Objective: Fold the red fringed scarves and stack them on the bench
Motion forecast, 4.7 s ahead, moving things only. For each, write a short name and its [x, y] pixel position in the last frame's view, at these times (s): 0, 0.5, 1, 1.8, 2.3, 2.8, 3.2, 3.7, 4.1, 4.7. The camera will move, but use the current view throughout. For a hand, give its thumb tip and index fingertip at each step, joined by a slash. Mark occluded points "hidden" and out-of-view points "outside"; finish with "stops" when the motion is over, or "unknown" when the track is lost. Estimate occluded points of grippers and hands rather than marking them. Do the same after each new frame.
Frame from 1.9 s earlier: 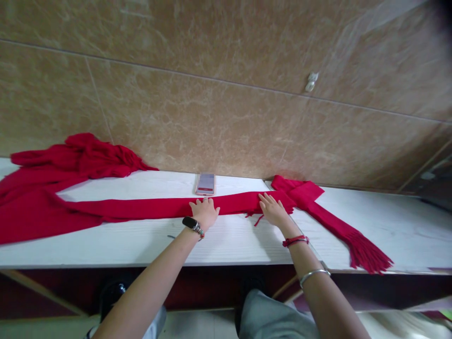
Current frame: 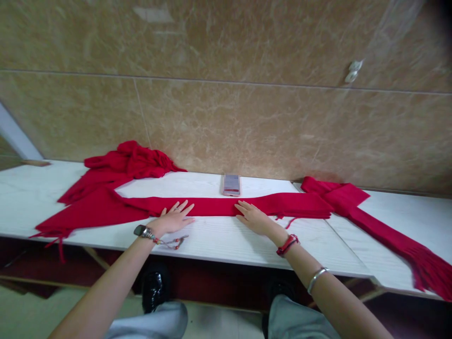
red fringed scarf: [198, 206] [203, 206] [213, 206] [215, 204] [219, 203] [250, 184] [298, 193] [296, 199] [292, 191] [294, 198]
left hand: [194, 218]/[194, 206] [205, 214]/[206, 204] [201, 210]/[215, 207] [214, 203]/[214, 203] [226, 196]/[221, 199] [267, 173]/[269, 167] [316, 178]/[320, 173] [279, 208]/[294, 198] [278, 184]/[292, 183] [279, 198]/[296, 194]
right hand: [237, 216]/[235, 205] [233, 214]/[225, 211] [237, 213]/[223, 208] [230, 211]/[227, 211] [232, 209]/[229, 208] [277, 184]/[265, 171] [333, 190]/[320, 178] [325, 200]/[310, 190] [326, 200]/[312, 189] [330, 205]/[313, 190]

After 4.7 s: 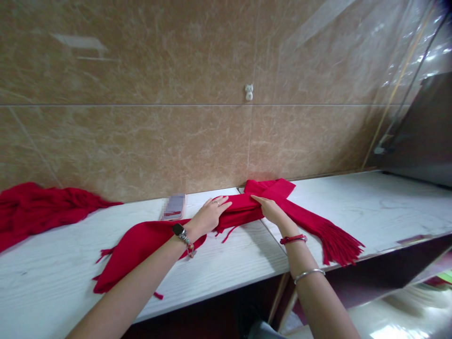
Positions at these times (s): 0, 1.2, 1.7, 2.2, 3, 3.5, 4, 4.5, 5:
red fringed scarf: [233, 209] [237, 209] [204, 228] [164, 246] [170, 249] [171, 245] [175, 242] [176, 240] [165, 246]
left hand: [216, 214]/[232, 206] [235, 220]/[236, 206] [184, 238]/[181, 216] [137, 246]/[137, 226] [157, 241]/[156, 225] [106, 231]/[114, 230] unknown
right hand: [265, 207]/[251, 196] [250, 208]/[246, 204] [245, 203]/[242, 193] [166, 246]/[157, 234] [177, 239]/[174, 236] [180, 234]/[177, 233] [182, 233]/[178, 231] [183, 224]/[177, 223] [171, 241]/[160, 236]

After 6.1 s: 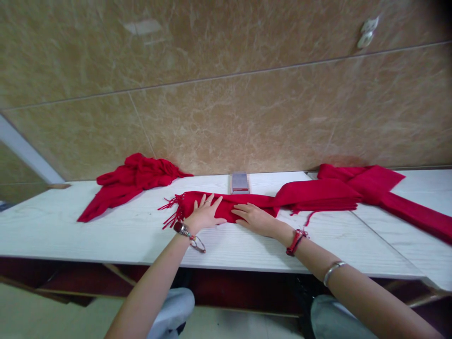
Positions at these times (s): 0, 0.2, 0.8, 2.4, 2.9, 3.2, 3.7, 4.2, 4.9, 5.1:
red fringed scarf: [258, 202] [258, 202] [259, 202] [254, 202] [254, 198] [245, 203] [243, 201] [254, 201] [250, 204] [250, 203]
left hand: [221, 220]/[220, 197] [197, 206]/[205, 192] [172, 204]/[175, 197] [181, 205]/[180, 200] [171, 202]/[173, 199] [178, 202]/[178, 197] [175, 202]/[172, 192] [170, 203]/[172, 199] [175, 204]/[174, 195] [163, 204]/[163, 200]
right hand: [236, 220]/[231, 212] [238, 218]/[231, 213] [241, 215]/[232, 213] [243, 216]/[232, 214] [241, 213]/[233, 210] [290, 186]/[288, 177] [300, 195]/[292, 189] [219, 210]/[213, 197] [209, 206]/[204, 202] [210, 207]/[203, 203]

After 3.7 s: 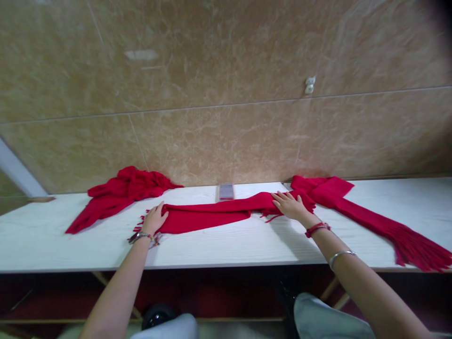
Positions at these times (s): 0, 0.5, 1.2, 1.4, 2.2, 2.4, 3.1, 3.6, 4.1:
red fringed scarf: [230, 209] [239, 209] [235, 212] stops
left hand: [166, 211]/[164, 202] [162, 212]/[164, 209] [167, 213]/[166, 205] [155, 214]/[155, 210] [144, 231]/[151, 224] [154, 234]/[160, 233] [151, 224]/[154, 226] [158, 227]/[163, 227] [151, 229]/[160, 226]
right hand: [277, 203]/[271, 197] [207, 217]/[202, 205] [199, 214]/[194, 211] stops

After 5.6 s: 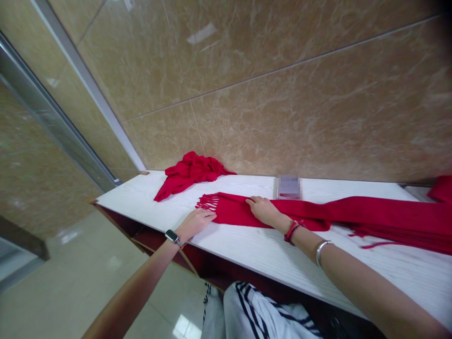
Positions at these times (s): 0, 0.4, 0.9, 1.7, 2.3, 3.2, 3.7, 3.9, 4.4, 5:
red fringed scarf: [300, 211] [300, 211] [297, 212] [296, 213] [296, 213] [306, 214] [317, 207] [324, 208] [308, 212] [307, 217]
left hand: [209, 219]/[217, 218] [207, 218]/[214, 215] [213, 214]/[217, 214] [217, 227]/[221, 220] [219, 225]/[223, 225] [212, 223]/[222, 222] [220, 201]/[226, 198] [221, 201]/[226, 198] [214, 200]/[225, 199] [212, 226]/[224, 223]
right hand: [252, 206]/[247, 203] [252, 206]/[247, 203] [235, 223]/[228, 220] [234, 222]/[233, 223] [235, 231]/[231, 231] [253, 221]/[245, 219] [297, 211]/[282, 199] [298, 209]/[285, 198] [303, 204]/[292, 200] [326, 219]/[296, 214]

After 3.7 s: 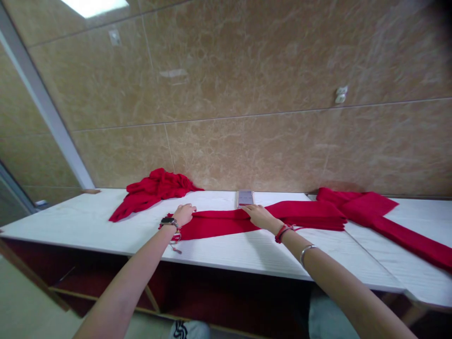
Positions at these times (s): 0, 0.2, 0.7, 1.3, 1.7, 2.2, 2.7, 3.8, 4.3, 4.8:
red fringed scarf: [265, 213] [269, 213] [259, 217] [258, 220] [257, 220] [256, 217] [256, 217] [245, 220] [249, 219] [251, 218]
left hand: [190, 215]/[196, 213] [191, 216]/[196, 213] [185, 214]/[195, 213] [183, 238]/[194, 235] [177, 237]/[188, 234] [175, 231]/[186, 226] [209, 223]/[213, 217] [226, 225]/[228, 217] stops
right hand: [252, 217]/[242, 209] [253, 216]/[244, 208] [256, 210]/[249, 209] [270, 220]/[251, 219] [267, 224]/[250, 222] [264, 224]/[248, 222] [261, 226]/[248, 222] [249, 227]/[245, 218] [282, 213]/[277, 207] [315, 207]/[311, 203]

